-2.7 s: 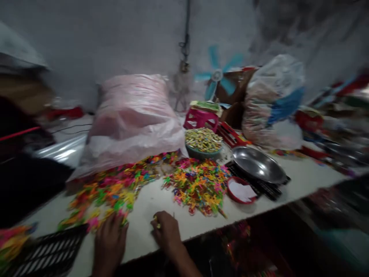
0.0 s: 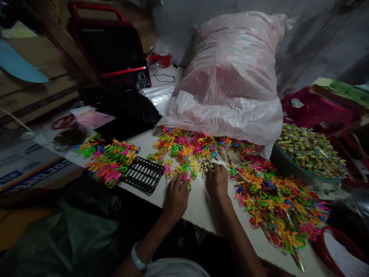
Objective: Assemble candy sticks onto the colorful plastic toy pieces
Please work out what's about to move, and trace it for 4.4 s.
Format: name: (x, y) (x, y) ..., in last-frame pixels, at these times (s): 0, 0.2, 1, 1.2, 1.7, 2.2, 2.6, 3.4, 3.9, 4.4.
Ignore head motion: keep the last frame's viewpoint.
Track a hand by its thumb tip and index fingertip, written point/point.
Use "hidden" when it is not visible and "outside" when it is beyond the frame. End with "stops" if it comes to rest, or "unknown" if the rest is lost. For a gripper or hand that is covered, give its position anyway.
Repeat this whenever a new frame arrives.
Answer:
bunch of yellow wrapped candy sticks: (208, 166) (205, 166) (210, 178) (202, 177) (207, 188) (209, 187) (195, 179) (204, 205) (215, 210) (211, 211)
pink and green plastic toy bicycle: (187, 180) (187, 180) (187, 180) (187, 180) (187, 180) (187, 180) (187, 180) (196, 191) (197, 206) (197, 204)
left hand: (188, 189)/(190, 180) (188, 189)/(190, 180) (186, 186)/(187, 180) (185, 182)/(187, 175) (140, 174)/(142, 168) (88, 146)/(87, 142) (157, 185)/(162, 177) (192, 192)/(193, 187) (200, 203)/(199, 201) (203, 206)/(200, 201)
right hand: (209, 167)/(211, 164) (205, 168)/(210, 163) (203, 178)/(205, 172) (199, 179)/(198, 177) (197, 188)/(198, 184) (199, 186)/(201, 183) (191, 183)/(192, 175) (203, 205)/(200, 198) (206, 206)/(205, 203) (205, 206)/(204, 201)

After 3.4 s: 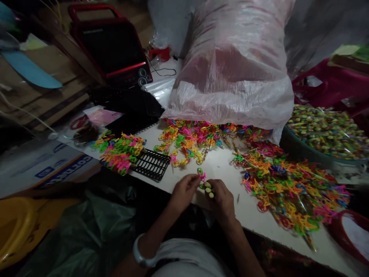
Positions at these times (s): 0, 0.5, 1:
bunch of yellow wrapped candy sticks: (209, 189) (220, 193) (216, 194)
pink and green plastic toy bicycle: (201, 178) (203, 190) (203, 189)
left hand: (197, 177)/(198, 173) (205, 186)/(204, 185) (207, 189)/(205, 185)

